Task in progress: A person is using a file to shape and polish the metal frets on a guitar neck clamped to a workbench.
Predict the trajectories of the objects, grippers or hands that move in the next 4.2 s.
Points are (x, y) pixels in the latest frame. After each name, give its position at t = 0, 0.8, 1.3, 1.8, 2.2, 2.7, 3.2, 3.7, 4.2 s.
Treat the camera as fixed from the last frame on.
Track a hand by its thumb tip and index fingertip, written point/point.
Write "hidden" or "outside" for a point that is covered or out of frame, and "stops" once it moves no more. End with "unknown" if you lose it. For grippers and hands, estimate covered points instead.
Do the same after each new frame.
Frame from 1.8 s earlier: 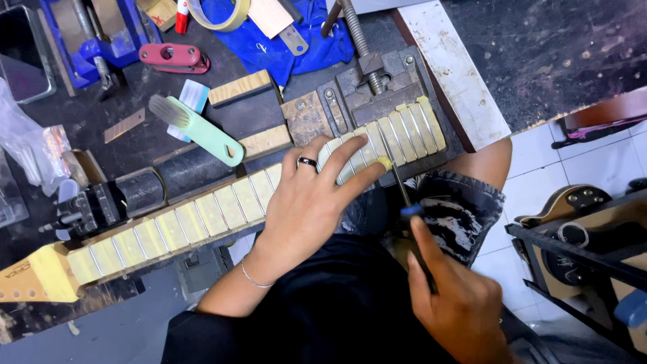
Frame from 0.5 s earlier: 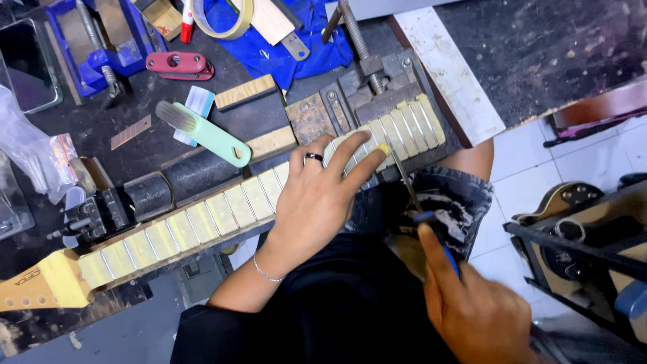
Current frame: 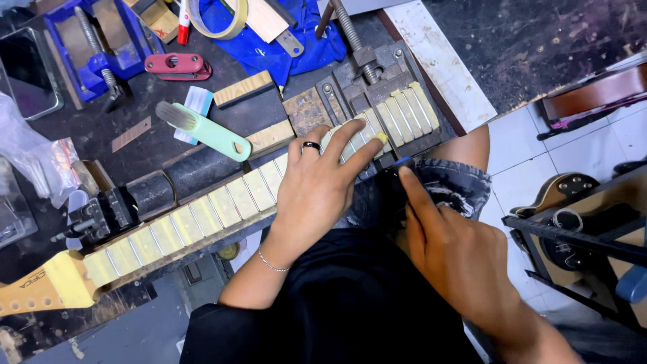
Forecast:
metal file with black and blue handle: (402, 163) (417, 188) (407, 172) (421, 198) (420, 198) (406, 174) (421, 203) (405, 173) (413, 189)
left hand: (346, 167)/(377, 142) (346, 165)/(377, 138) (348, 161)/(375, 140) (339, 166)/(377, 142) (337, 166)/(376, 141) (345, 164)/(378, 143) (337, 169)/(377, 146) (331, 168)/(377, 147) (332, 170)/(378, 146)
right hand: (412, 215)/(405, 171) (427, 240)/(427, 198) (414, 219)/(415, 179) (431, 245)/(433, 210) (430, 244)/(432, 209) (414, 227)/(416, 184) (430, 251)/(433, 214) (413, 220)/(417, 182) (422, 239)/(425, 200)

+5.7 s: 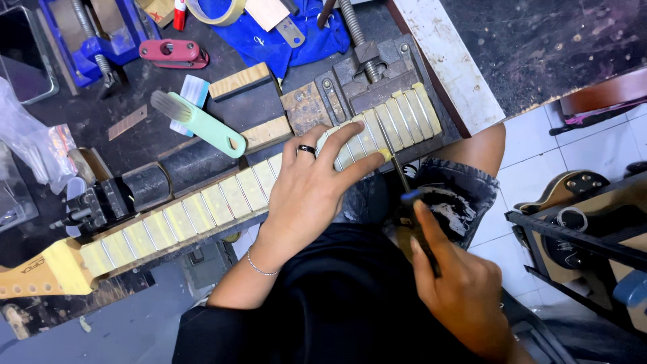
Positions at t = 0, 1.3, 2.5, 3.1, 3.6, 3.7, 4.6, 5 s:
metal file with black and blue handle: (410, 195) (419, 219) (424, 227) (412, 197) (414, 203) (422, 221) (418, 205) (431, 230)
right hand: (416, 243)/(422, 207) (426, 262)/(430, 233) (431, 272)/(437, 242) (417, 242)/(422, 210) (422, 248)/(426, 216) (423, 260)/(430, 229) (431, 253)/(433, 215) (448, 275)/(446, 237)

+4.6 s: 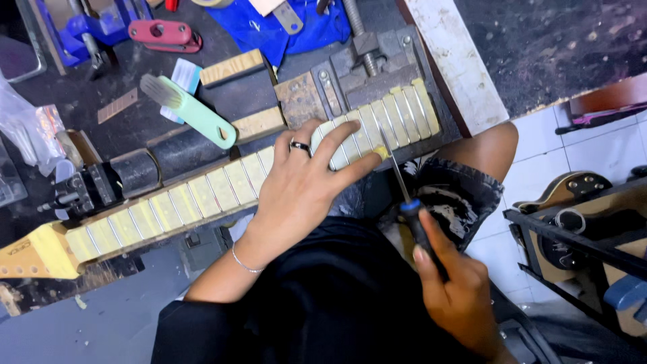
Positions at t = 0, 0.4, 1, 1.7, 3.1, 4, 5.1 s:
metal file with black and blue handle: (409, 205) (422, 231) (418, 220) (409, 189) (415, 211) (421, 220) (422, 188)
left hand: (334, 165)/(375, 153) (329, 164)/(374, 155) (329, 163)/(374, 153) (327, 161)/(372, 150) (326, 164)/(372, 146) (325, 169)/(370, 143) (335, 164)/(374, 133)
right hand: (420, 255)/(424, 217) (437, 277)/(437, 238) (429, 267)/(435, 230) (422, 238)/(422, 198) (426, 259)/(431, 221) (440, 269)/(439, 228) (441, 226)/(440, 191)

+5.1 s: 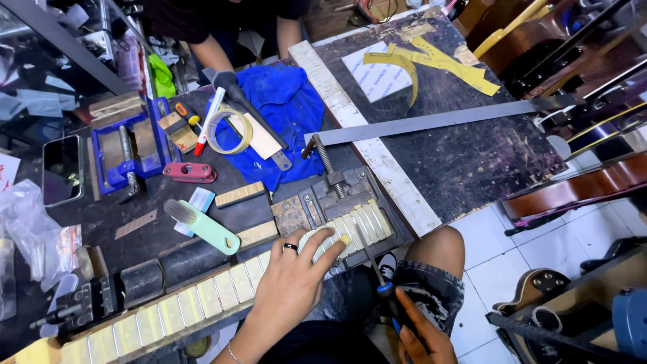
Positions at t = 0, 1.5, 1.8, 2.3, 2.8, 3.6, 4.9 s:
metal file with black and blue handle: (385, 287) (419, 287) (411, 290) (410, 291) (406, 290) (419, 280) (375, 294)
right hand: (405, 320)/(401, 289) (425, 333)/(431, 297) (418, 338)/(423, 297) (417, 340)/(422, 300) (415, 338)/(417, 298) (425, 324)/(433, 285) (392, 342)/(388, 301)

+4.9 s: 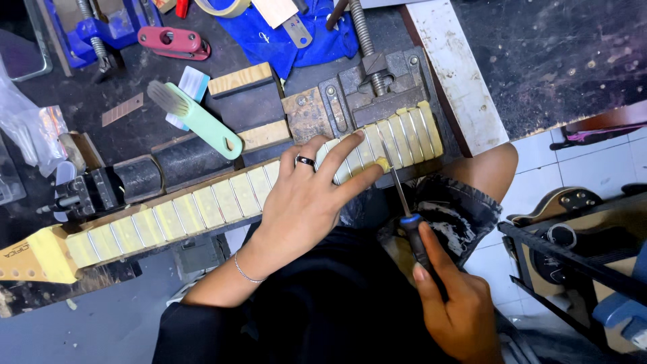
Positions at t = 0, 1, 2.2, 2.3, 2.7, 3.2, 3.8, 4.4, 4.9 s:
metal file with black and blue handle: (409, 219) (405, 192) (415, 226) (415, 224) (412, 220) (404, 218) (395, 199) (399, 212) (401, 205)
left hand: (337, 183)/(377, 167) (337, 180)/(373, 160) (352, 176)/(373, 154) (347, 173)/(372, 153) (346, 173)/(371, 154) (343, 180)/(366, 152) (341, 180)/(367, 153) (340, 183)/(369, 157) (335, 181)/(372, 170)
right hand: (421, 273)/(425, 229) (423, 246)/(421, 198) (428, 281)/(434, 234) (426, 278)/(433, 231) (424, 275)/(431, 232) (411, 266)/(414, 234) (394, 246)/(396, 211) (396, 261)/(401, 225) (402, 253)/(403, 217)

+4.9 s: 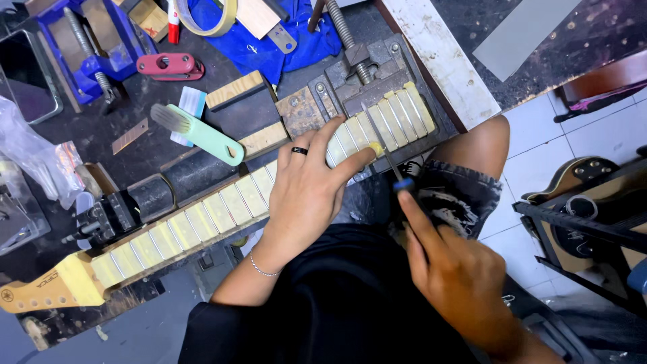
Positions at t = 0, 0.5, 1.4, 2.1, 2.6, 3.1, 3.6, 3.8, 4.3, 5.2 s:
metal file with black and blue handle: (402, 184) (420, 220) (408, 190) (424, 208) (413, 189) (410, 184) (409, 185) (422, 199) (422, 203) (416, 181)
right hand: (410, 231)/(405, 194) (430, 262)/(424, 228) (418, 236)/(420, 200) (440, 259)/(442, 216) (431, 240)/(430, 194) (426, 236)/(425, 191) (425, 235)/(424, 191) (450, 242)/(443, 201) (449, 248)/(443, 206) (445, 223)/(436, 180)

